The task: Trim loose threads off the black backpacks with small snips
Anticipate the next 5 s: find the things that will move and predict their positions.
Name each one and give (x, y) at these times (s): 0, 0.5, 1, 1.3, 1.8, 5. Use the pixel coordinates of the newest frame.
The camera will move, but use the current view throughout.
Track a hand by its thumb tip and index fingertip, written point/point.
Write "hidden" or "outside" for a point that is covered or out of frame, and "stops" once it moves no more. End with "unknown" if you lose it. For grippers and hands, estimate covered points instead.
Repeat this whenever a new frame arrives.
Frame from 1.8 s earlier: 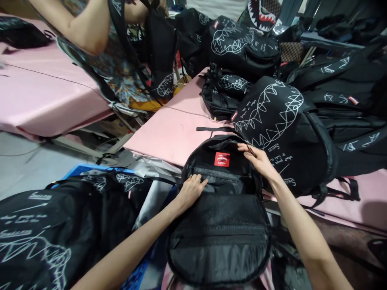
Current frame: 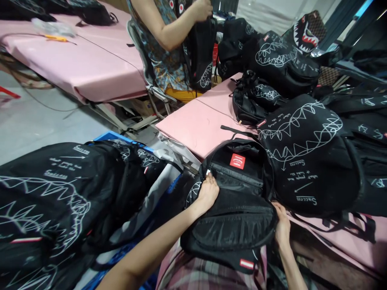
black backpack with white scribble print: (230, 205) (230, 204) (231, 204) (230, 203) (235, 214) (225, 195)
left hand: (211, 185)/(213, 176) (211, 184)/(213, 177) (211, 185)/(214, 177) (212, 184)/(215, 178) (246, 207)/(253, 205) (195, 184)/(191, 190)

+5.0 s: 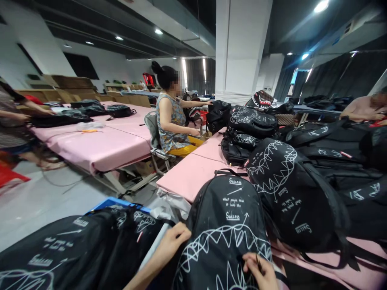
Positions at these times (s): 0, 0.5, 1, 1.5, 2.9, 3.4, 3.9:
black backpack with white scribble print: (223, 238) (255, 242) (249, 254) (254, 279) (254, 271) (206, 261) (250, 270)
small thread snips: hidden hidden (271, 274) (283, 284) outside outside outside
left hand: (193, 230)/(190, 239) (271, 238)/(273, 220) (257, 248)/(262, 212) (257, 239)/(260, 228) outside unknown

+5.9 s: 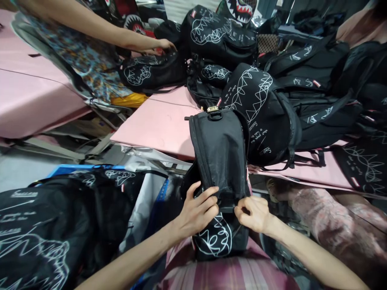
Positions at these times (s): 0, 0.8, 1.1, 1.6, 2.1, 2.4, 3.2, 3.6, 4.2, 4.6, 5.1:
black backpack with white scribble print: (219, 184) (216, 191) (225, 115) (217, 128) (199, 141) (187, 118) (169, 134) (170, 133) (171, 131) (180, 125) (192, 132)
small thread snips: (243, 210) (246, 224) (261, 187) (295, 97) (305, 47) (274, 59) outside outside (202, 49) (229, 74) (264, 106)
left hand: (213, 204)/(216, 211) (201, 131)/(197, 142) (211, 149)/(194, 160) (217, 149)/(206, 149) (145, 132)/(154, 134) (186, 96)/(175, 49) (200, 129)/(180, 83) (206, 144)/(186, 97) (189, 110)/(181, 120) (191, 56)/(194, 91) (94, 136)/(138, 137)
right hand: (236, 207)/(236, 213) (234, 210)/(229, 216) (256, 192)/(249, 197) (272, 98)/(275, 83) (285, 41)/(287, 59) (255, 57)/(261, 77) outside/(217, 42) (118, 17)/(142, 41) outside/(172, 9) (239, 126)/(242, 135) (237, 112)/(241, 125)

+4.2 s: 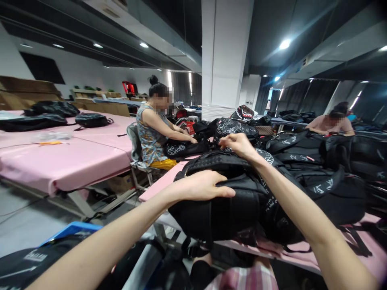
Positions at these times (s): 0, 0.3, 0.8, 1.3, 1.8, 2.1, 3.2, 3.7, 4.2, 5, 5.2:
black backpack with white scribble print: (218, 200) (224, 197) (230, 201) (230, 280) (222, 260) (222, 254) (219, 256) (219, 256) (219, 255) (207, 249) (206, 250)
small thread snips: (236, 163) (248, 172) (267, 187) (280, 177) (248, 235) (243, 230) (229, 228) (229, 228) (230, 226) (207, 210) (206, 210)
left hand: (232, 191)/(223, 193) (234, 168)/(231, 178) (195, 202)/(197, 202) (230, 176)/(234, 173) (221, 251)/(220, 244) (220, 243)/(218, 236) (222, 236)/(220, 227) (222, 236)/(220, 227) (220, 237)/(220, 229) (192, 229)/(195, 224) (191, 229)/(195, 223)
right hand: (223, 141)/(224, 147) (256, 199)/(257, 204) (253, 191)/(256, 197) (265, 171)/(264, 178) (243, 234)/(246, 232) (240, 231)/(239, 225) (229, 228)/(229, 228) (229, 227)/(229, 227) (228, 225)/(228, 225) (208, 211)/(207, 209) (208, 209)/(206, 209)

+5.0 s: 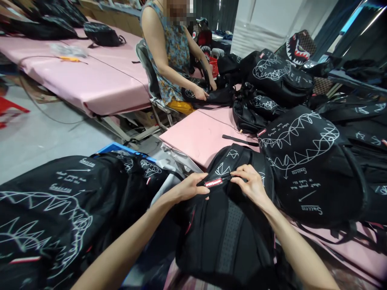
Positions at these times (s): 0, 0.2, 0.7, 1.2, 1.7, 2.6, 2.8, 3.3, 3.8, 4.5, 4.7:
small thread snips: (230, 177) (229, 177) (229, 177) (229, 178) (229, 178) (223, 184) (218, 186) (224, 186) (228, 178) (230, 176) (229, 174)
left hand: (211, 193)/(214, 187) (210, 194)/(215, 187) (211, 194)/(214, 187) (212, 196)/(214, 191) (212, 196)/(216, 190) (217, 199)/(216, 194) (217, 199)/(218, 193) (216, 199)/(217, 195) (217, 193)/(218, 192) (211, 179)/(214, 188) (210, 177)/(213, 188)
right hand: (232, 178)/(230, 175) (231, 177)/(229, 175) (232, 178)/(229, 175) (231, 178)/(228, 175) (230, 179)/(228, 176) (224, 185)/(222, 181) (223, 188)/(221, 184) (227, 185)/(225, 181) (231, 178)/(229, 176) (232, 178)/(229, 173) (231, 177)/(229, 172)

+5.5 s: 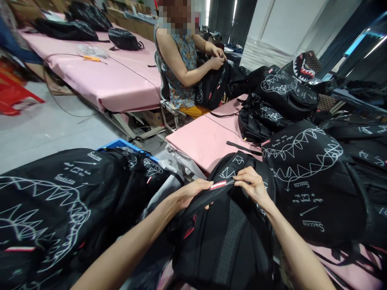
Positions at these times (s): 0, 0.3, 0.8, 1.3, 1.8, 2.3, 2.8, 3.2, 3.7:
black backpack with white scribble print: (226, 224) (226, 225) (226, 229) (228, 237) (235, 242) (238, 243) (233, 233) stops
small thread snips: (233, 181) (235, 181) (233, 187) (262, 192) (263, 215) (277, 213) (253, 187) (251, 187) (248, 191)
left hand: (218, 184)/(218, 194) (219, 184)/(218, 194) (222, 185)/(220, 198) (235, 192)/(238, 202) (251, 202)/(252, 209) (250, 202)/(251, 209) (234, 197)/(233, 204) (234, 195)/(233, 202) (236, 197)/(230, 206)
right hand: (235, 182)/(232, 179) (237, 183)/(234, 179) (235, 190)/(232, 185) (259, 197)/(258, 190) (264, 216)/(263, 208) (273, 213)/(273, 208) (253, 189)/(251, 185) (252, 190)/(249, 185) (249, 195)/(246, 189)

